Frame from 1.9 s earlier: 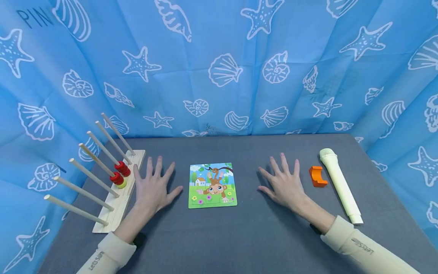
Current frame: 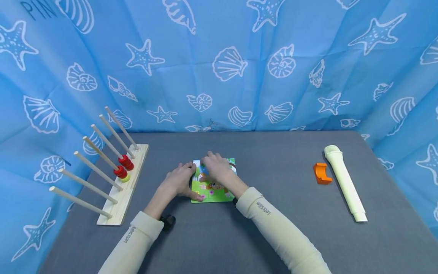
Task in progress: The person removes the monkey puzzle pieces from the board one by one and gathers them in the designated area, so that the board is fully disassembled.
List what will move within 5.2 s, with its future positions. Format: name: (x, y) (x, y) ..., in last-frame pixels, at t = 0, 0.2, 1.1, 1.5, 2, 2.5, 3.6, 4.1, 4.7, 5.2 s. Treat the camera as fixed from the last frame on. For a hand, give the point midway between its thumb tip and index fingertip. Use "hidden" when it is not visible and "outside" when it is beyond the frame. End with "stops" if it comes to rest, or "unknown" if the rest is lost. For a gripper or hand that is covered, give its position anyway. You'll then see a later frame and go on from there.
jigsaw piece with sky and green leaves: (202, 166) (202, 166) (202, 166) (202, 166) (202, 166) (202, 166) (203, 166) (207, 162) (233, 157) (247, 160)
right hand: (204, 173) (204, 173) (205, 172) (204, 171) (203, 171) (203, 170) (206, 166) (210, 163) (236, 157) (251, 160)

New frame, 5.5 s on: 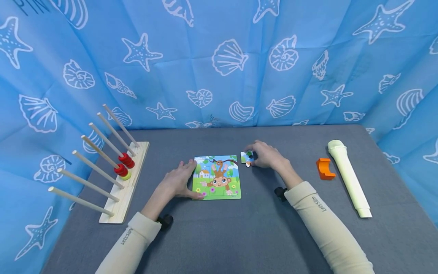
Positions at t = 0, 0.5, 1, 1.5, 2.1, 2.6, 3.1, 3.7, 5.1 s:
right hand: (252, 157) (252, 158) (251, 156) (234, 157) (216, 166) (213, 169) (213, 169) (213, 166) (219, 165)

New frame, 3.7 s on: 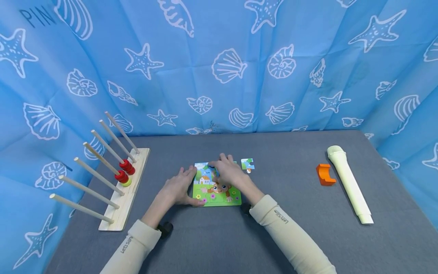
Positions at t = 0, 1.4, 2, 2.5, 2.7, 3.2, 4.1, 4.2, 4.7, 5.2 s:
jigsaw piece with monkey tail on branch: (214, 170) (215, 169) (224, 166) (240, 164) (248, 164) (259, 164) (266, 162) stops
right hand: (214, 172) (219, 171) (224, 168) (242, 165) (249, 165) (262, 165) (266, 163) (266, 163) (266, 163) (259, 161)

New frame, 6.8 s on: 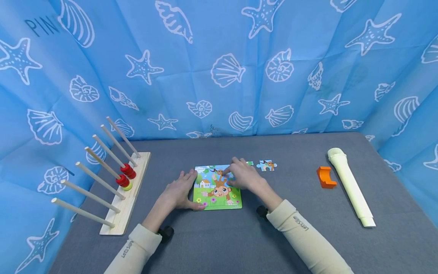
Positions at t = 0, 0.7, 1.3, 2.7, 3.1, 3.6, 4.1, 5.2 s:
jigsaw piece with curved branch: (229, 172) (229, 172) (229, 172) (229, 172) (230, 173) (231, 172) (244, 170) (284, 165)
right hand: (228, 180) (229, 181) (227, 174) (230, 174) (231, 172) (232, 171) (247, 167) (288, 162)

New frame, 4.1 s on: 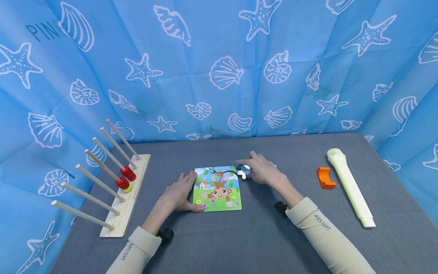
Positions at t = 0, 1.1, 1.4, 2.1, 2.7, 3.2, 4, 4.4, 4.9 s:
jigsaw piece with curved branch: (244, 171) (283, 166) (285, 167) stops
right hand: (246, 168) (287, 163) (286, 164) (286, 165) (283, 164) (265, 162) (227, 170) (210, 182) (205, 190)

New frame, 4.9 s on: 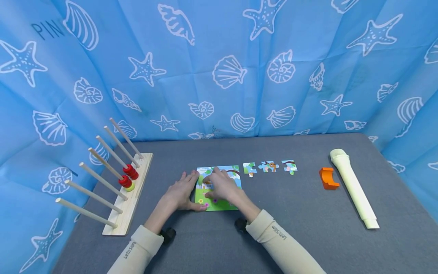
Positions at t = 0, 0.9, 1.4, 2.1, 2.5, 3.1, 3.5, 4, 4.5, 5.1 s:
jigsaw piece with small house: (205, 187) (205, 187) (206, 186) (212, 182) (224, 177) (247, 181) (253, 183) stops
right hand: (207, 190) (207, 189) (207, 189) (212, 185) (227, 181) (249, 183) (255, 186) (259, 184) (260, 185) (249, 184)

